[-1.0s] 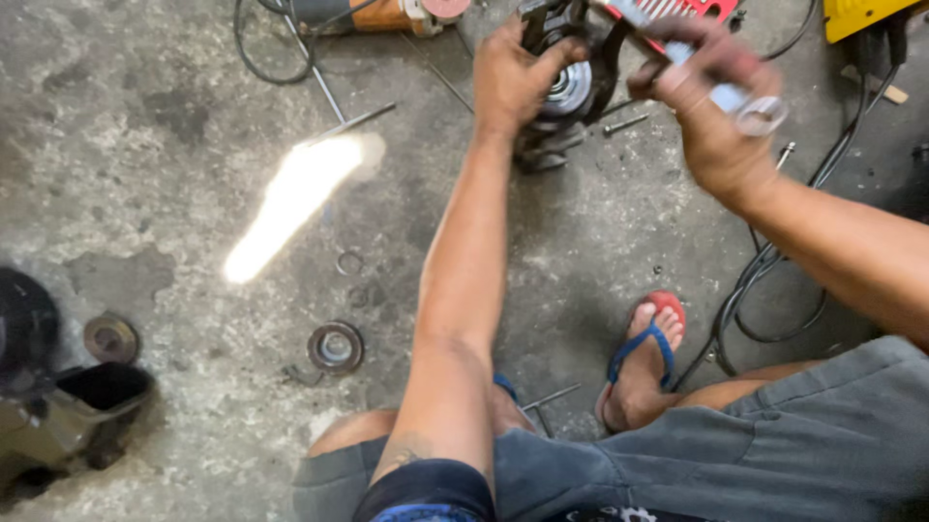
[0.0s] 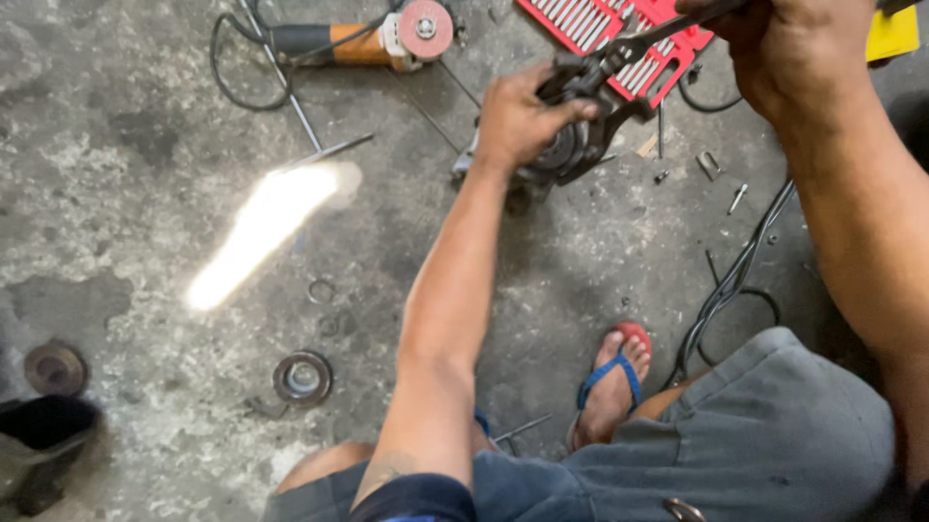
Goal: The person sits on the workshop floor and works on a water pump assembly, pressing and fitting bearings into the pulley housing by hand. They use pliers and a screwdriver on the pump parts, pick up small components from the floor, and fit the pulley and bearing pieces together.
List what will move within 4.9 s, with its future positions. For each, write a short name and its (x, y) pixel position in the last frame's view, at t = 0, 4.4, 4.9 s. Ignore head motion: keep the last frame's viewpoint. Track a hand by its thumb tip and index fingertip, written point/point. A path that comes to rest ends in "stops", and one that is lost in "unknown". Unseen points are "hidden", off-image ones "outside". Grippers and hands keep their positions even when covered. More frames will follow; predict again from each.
silver combination wrench: (675, 26) (517, 120) (570, 146)
three-jaw gear puller: (595, 87) (520, 109) (493, 90)
dark pulley with bearing: (563, 145) hidden (504, 156)
left hand: (594, 113)/(576, 67) (512, 128)/(484, 107) (490, 125)/(475, 102)
right hand: outside/(750, 5) (436, 204)/(418, 176) (552, 132)/(551, 114)

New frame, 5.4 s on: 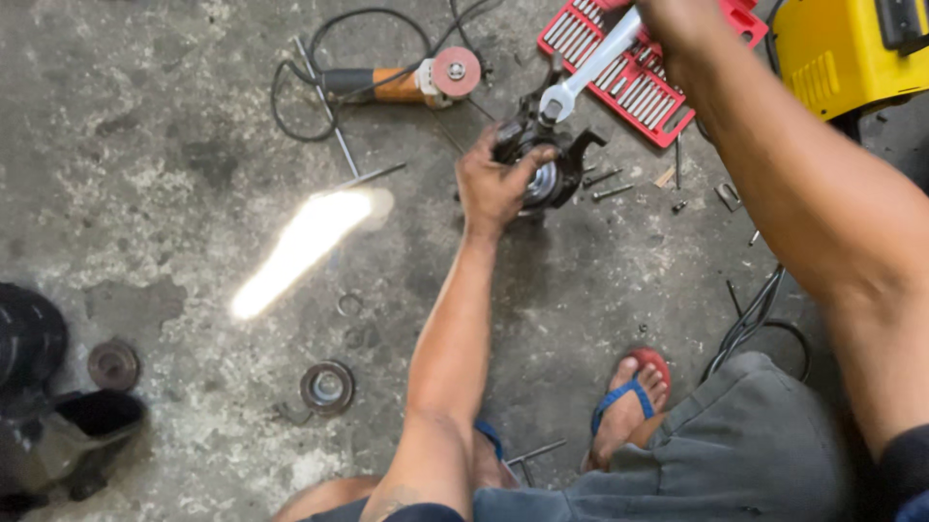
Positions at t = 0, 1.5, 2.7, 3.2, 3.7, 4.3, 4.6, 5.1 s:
three-jaw gear puller: (549, 130) (497, 146) (523, 102) (643, 237) (650, 275) stops
dark pulley with bearing: (543, 177) (506, 182) (492, 152) (416, 216) stops
grey metal pump body: (525, 210) (525, 210) (525, 210) (525, 210) (535, 208) (530, 213) (473, 192) (496, 181)
round metal coil with wire: (327, 387) (327, 387) (327, 387) (327, 387) (327, 387) (327, 387) (323, 374) (328, 368)
left hand: (549, 148)/(525, 125) (513, 160)/(488, 149) (511, 131)/(490, 110) (667, 266)/(619, 234) (512, 226)/(516, 211) (291, 332)/(270, 334) (314, 386)/(293, 385) (320, 366)/(300, 360)

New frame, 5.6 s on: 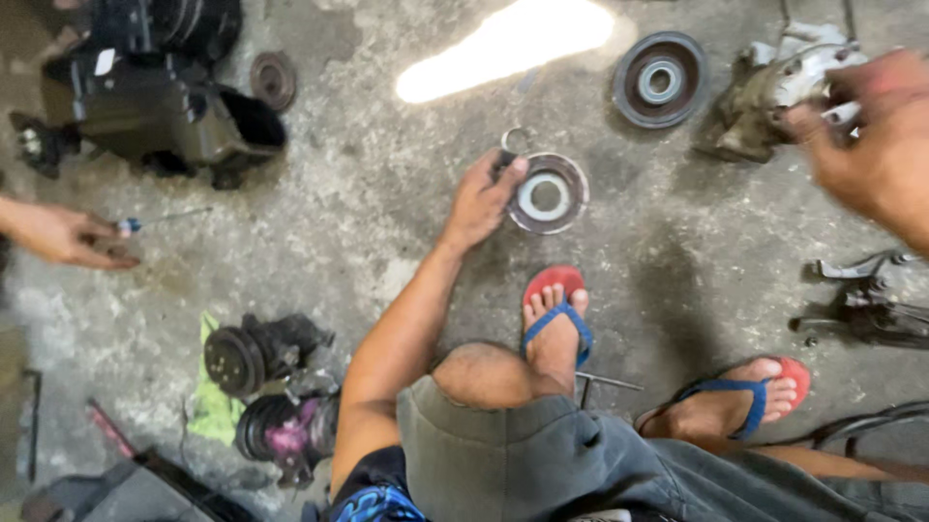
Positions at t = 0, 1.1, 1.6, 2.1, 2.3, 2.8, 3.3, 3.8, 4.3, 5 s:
grey metal pump body: (784, 96) (805, 115) stops
round metal coil with wire: (546, 193) (842, 266) (843, 268) (825, 252) (824, 253) (738, 286) (701, 314) (833, 122) (812, 116) (826, 105)
left hand: (523, 162)/(522, 169) (755, 275)/(801, 208) (760, 267)/(789, 236) (739, 249)/(773, 220) (737, 252)/(774, 223) (693, 284)/(701, 258) (668, 323)/(663, 295) (813, 82)/(802, 73) (795, 79)/(795, 63) (796, 67)/(799, 54)
right hand: (795, 126)/(827, 91) (805, 283)/(911, 210) (813, 273)/(909, 210) (805, 256)/(905, 184) (803, 253)/(900, 184) (745, 322)/(764, 279) (720, 339)/(725, 306) (828, 162)/(805, 165) (819, 144)/(793, 155) (835, 131)/(813, 145)

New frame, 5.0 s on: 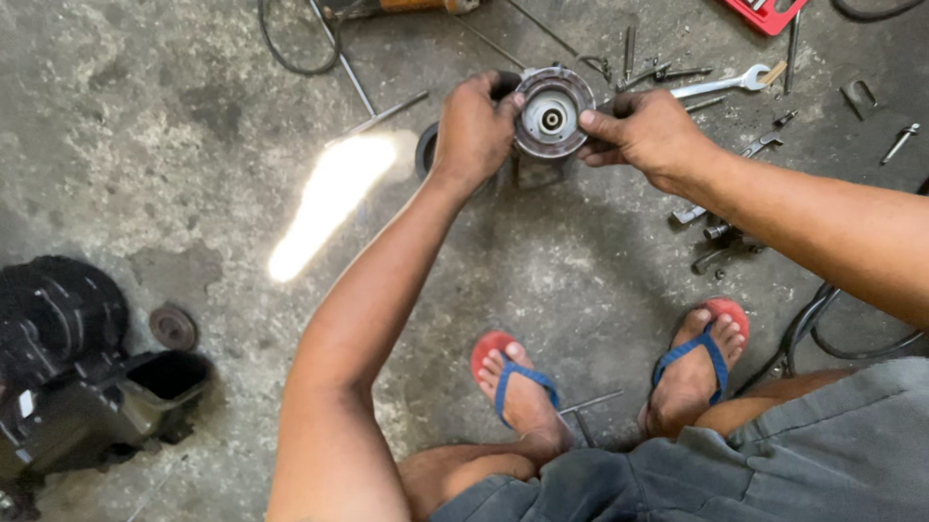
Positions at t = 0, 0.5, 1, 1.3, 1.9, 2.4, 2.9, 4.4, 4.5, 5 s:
grey metal pump body: (547, 130) (547, 130) (547, 130) (547, 130) (547, 130) (543, 129) (561, 131) (549, 121) (547, 122) (562, 101)
round metal coil with wire: (553, 113) (552, 118) (549, 126) (559, 126) (546, 128) (544, 138) (557, 148) (560, 132) (562, 133) (583, 109)
left hand: (519, 95)/(517, 83) (518, 103)/(513, 89) (529, 128)/(515, 85) (571, 176)/(564, 66) (572, 172)/(540, 78) (568, 177)/(541, 81) (575, 190)/(575, 95) (600, 163)/(511, 92) (598, 161)/(518, 94) (588, 140)/(540, 100)
right hand: (587, 114)/(586, 127) (584, 123)/(590, 129) (582, 132)/(589, 133) (577, 164)/(588, 121) (551, 202)/(569, 80) (541, 195)/(559, 81) (547, 190)/(566, 89) (487, 65)/(534, 76) (537, 49)/(583, 61) (581, 132)/(597, 138)

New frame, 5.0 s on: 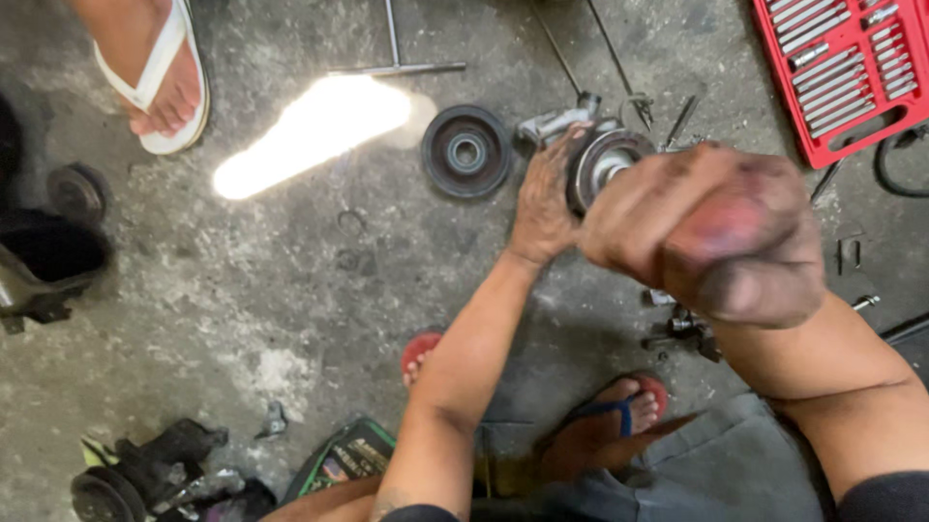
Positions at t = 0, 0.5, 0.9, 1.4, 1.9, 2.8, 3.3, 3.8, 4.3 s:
round metal coil with wire: (610, 171) (602, 176) (607, 167) (598, 176) (597, 175) (599, 179) (600, 174) (589, 188) (594, 165)
left hand: (600, 201)/(573, 142) (616, 217)/(561, 131) (614, 207)/(561, 133) (619, 210)/(561, 126) (612, 210)/(558, 134) (610, 222)/(579, 125) (603, 221)/(585, 118) (590, 217)/(588, 136) (603, 200)/(580, 111)
right hand: (614, 265)/(622, 259) (869, 236)/(788, 243) (618, 239)/(646, 244) (602, 93)/(624, 137) (576, 234)/(601, 100) (602, 244)/(582, 127) (591, 245)/(596, 108) (559, 223)/(584, 125) (566, 214)/(590, 109)

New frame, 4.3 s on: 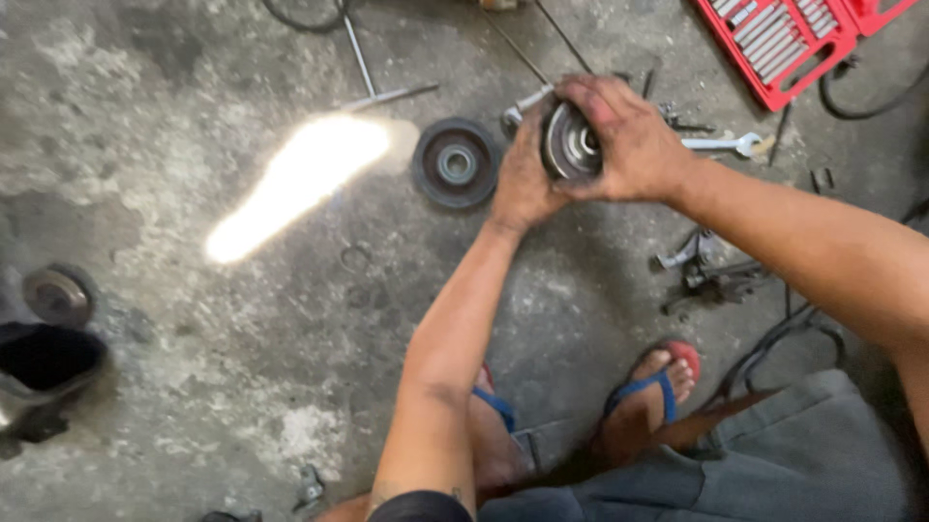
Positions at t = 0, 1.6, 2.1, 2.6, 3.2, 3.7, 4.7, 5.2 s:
grey metal pump body: (572, 139) hidden hidden (563, 31) (558, 46) (559, 78) (554, 141) (559, 125)
round metal coil with wire: (576, 142) hidden hidden outside outside (560, 41) (553, 124) (586, 108)

